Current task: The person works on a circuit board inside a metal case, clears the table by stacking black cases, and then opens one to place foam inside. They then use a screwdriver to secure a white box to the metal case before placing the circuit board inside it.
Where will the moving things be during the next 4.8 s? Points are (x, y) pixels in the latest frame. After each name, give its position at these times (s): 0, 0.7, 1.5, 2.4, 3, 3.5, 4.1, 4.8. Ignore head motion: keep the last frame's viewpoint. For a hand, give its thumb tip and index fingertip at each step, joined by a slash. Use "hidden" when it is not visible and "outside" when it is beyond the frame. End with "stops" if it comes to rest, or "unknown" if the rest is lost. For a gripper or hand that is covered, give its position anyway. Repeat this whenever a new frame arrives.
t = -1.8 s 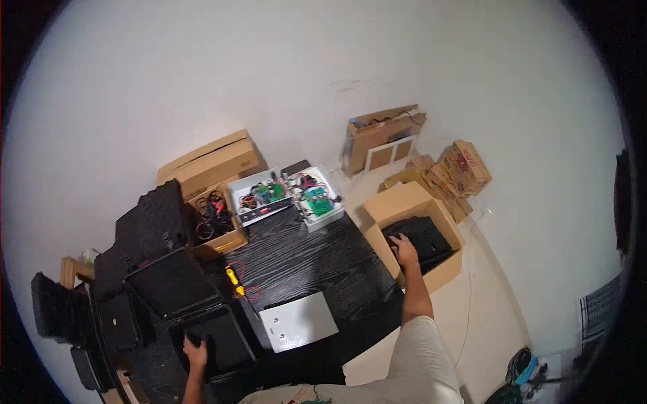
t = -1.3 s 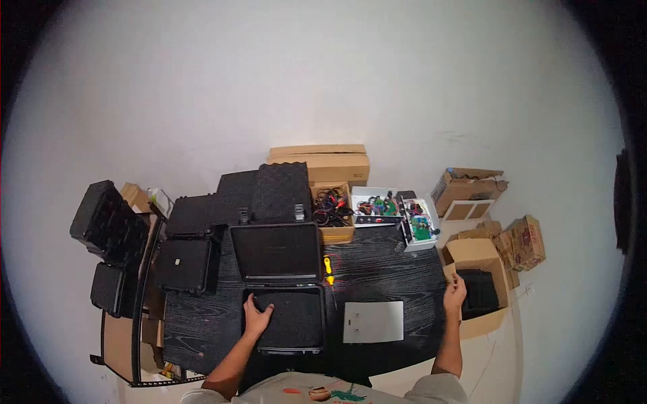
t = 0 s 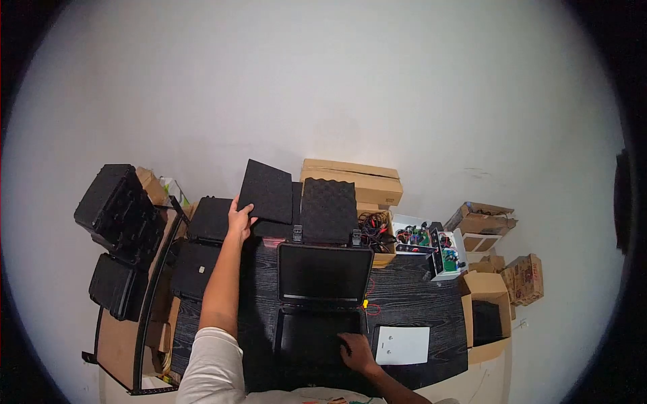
flat black foam sheet: (267, 192) (274, 198) (277, 206) stops
black hard case: (322, 308) (322, 308) (323, 307) (322, 338) (321, 340) (319, 337) (317, 342) (215, 300)
left hand: (252, 205)/(241, 194) (259, 211)/(247, 198) (284, 237)/(289, 236) (279, 378)/(294, 358) (293, 378)/(290, 346) (298, 374)/(278, 348) (268, 351)/(269, 348) (174, 312)/(169, 295)
right hand: (342, 348)/(340, 335) (342, 347)/(341, 334) (344, 347)/(343, 333) (352, 361)/(359, 340) (341, 377)/(349, 347) (342, 358)/(358, 338) (349, 368)/(369, 333) (261, 348)/(269, 302)

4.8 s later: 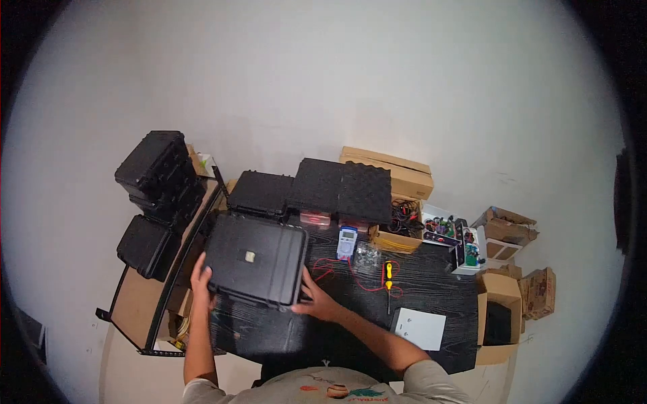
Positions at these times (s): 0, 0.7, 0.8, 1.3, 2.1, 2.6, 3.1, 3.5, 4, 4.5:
black hard case: (254, 260) (233, 231) (233, 231) (232, 228) (248, 195) (255, 179) stops
white metal box: (420, 329) (420, 329) (420, 329) (420, 329) (420, 329) (420, 329) (418, 330) (418, 330) (378, 326) (353, 317)
left hand: (211, 268)/(206, 253) (194, 230)/(193, 223) (195, 229)/(194, 223) (254, 269)/(229, 236) (266, 228)/(246, 198) (274, 208)/(254, 179) (287, 224)/(277, 201) (343, 318)/(347, 307) (356, 318)/(360, 301) (347, 310)/(349, 295)
right hand: (292, 308)/(304, 267) (252, 263)/(270, 235) (257, 263)/(271, 236) (328, 328)/(332, 308) (335, 333)/(338, 317) (335, 331)/(334, 322) (402, 338)/(415, 302) (415, 353)/(412, 313) (379, 349)/(370, 312) (353, 338)/(347, 308)

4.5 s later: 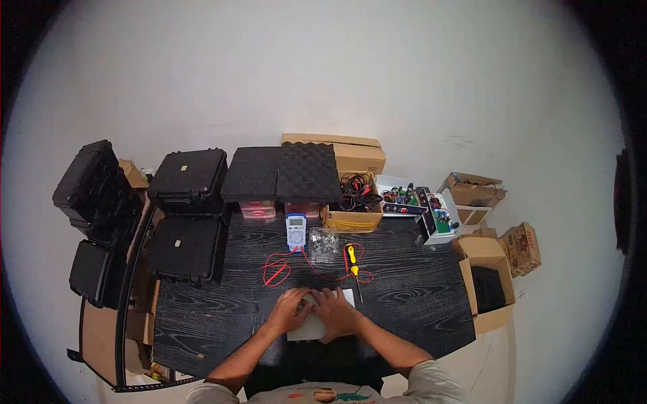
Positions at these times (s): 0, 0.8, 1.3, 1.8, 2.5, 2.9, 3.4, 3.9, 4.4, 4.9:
white metal box: (320, 314) (324, 321) (335, 319) (324, 303) (321, 304) (319, 302) (318, 302) (322, 304) stops
yellow and black screwdriver: (353, 261) (353, 261) (353, 260) (356, 268) (365, 273) (349, 283) (350, 290) (349, 293) (344, 285) (350, 284)
left hand: (310, 308)/(309, 290) (342, 342)/(347, 299) (334, 337)/(343, 285) (317, 327)/(309, 275) (316, 325)/(323, 294) (321, 322)/(330, 312) (321, 322)/(331, 312) (325, 321)/(332, 310) (329, 321)/(334, 306) (330, 323)/(322, 322)
right hand: (326, 339)/(311, 305) (349, 277)/(351, 263) (348, 279)/(351, 267) (353, 279)/(354, 274) (363, 296)/(368, 266) (348, 306)/(349, 280) (347, 313)/(345, 286) (342, 321)/(343, 288) (344, 312)/(336, 279) (345, 313)/(343, 284)

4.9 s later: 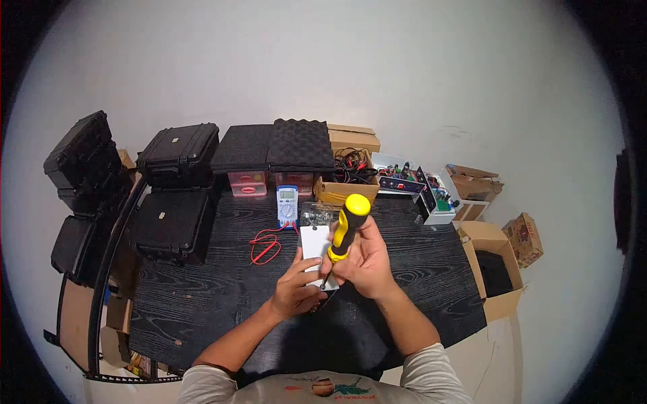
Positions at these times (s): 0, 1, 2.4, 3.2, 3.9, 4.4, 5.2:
yellow and black screwdriver: (347, 229) (352, 231) (356, 220) (356, 221) (361, 219) (363, 219) (368, 172)
left hand: (325, 296)/(315, 294) (326, 297)/(319, 291) (328, 297)/(318, 291) (328, 297)/(321, 290) (328, 298)/(323, 291) (327, 298)/(324, 290) (329, 296)/(332, 291)
right hand: (342, 257)/(338, 224) (344, 254)/(336, 230) (353, 240)/(345, 222) (355, 244)/(342, 227) (361, 237)/(346, 215) (359, 240)/(346, 221) (365, 187)/(355, 173)

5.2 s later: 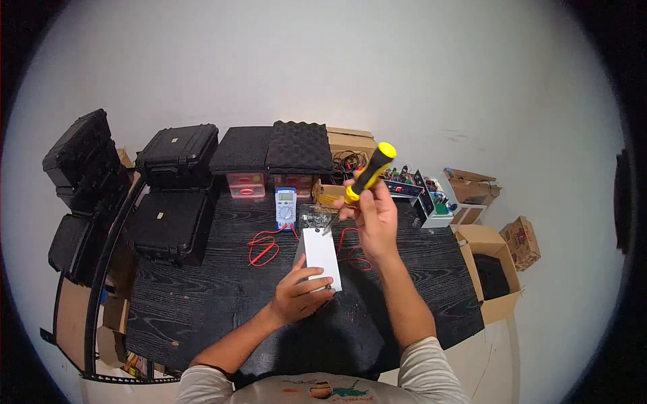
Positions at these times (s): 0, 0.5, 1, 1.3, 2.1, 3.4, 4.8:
yellow and black screwdriver: (368, 175) (347, 170) (346, 175) (338, 176) (341, 164) (328, 165) (324, 164)
left hand: (327, 298)/(331, 293) (328, 299)/(335, 295) (293, 226)/(299, 216) (301, 209)/(309, 211) (311, 249)/(311, 233) (308, 251)/(311, 233) (306, 250)/(312, 233)
right hand: (364, 190)/(354, 175) (345, 185)/(337, 173) (332, 196)/(336, 177) (327, 198)/(330, 182) (333, 182)/(329, 173) (328, 180)/(324, 164) (322, 179)/(320, 159)

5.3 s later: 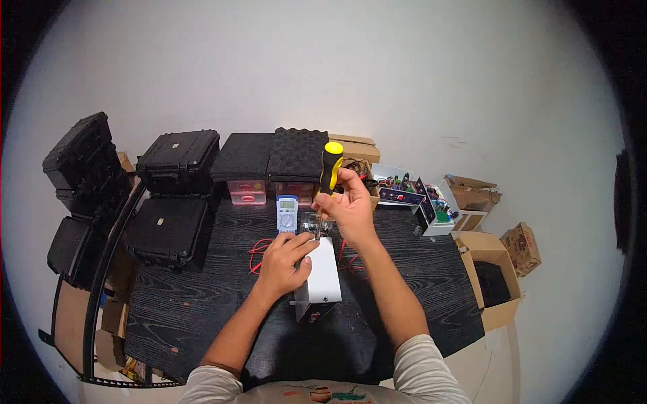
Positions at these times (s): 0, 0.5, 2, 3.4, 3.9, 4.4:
yellow and black screwdriver: (329, 173) (327, 173) (329, 168) (338, 171) (345, 167) (365, 202)
left hand: (306, 260)/(315, 243) (308, 257)/(315, 243) (307, 258)/(319, 241) (308, 259)/(321, 240) (310, 258)/(322, 240) (308, 222)/(315, 219)
right hand: (323, 190)/(325, 168) (326, 189)/(323, 173) (329, 183)/(321, 168) (332, 189)/(325, 169) (349, 179)/(341, 164) (366, 209)/(369, 197)

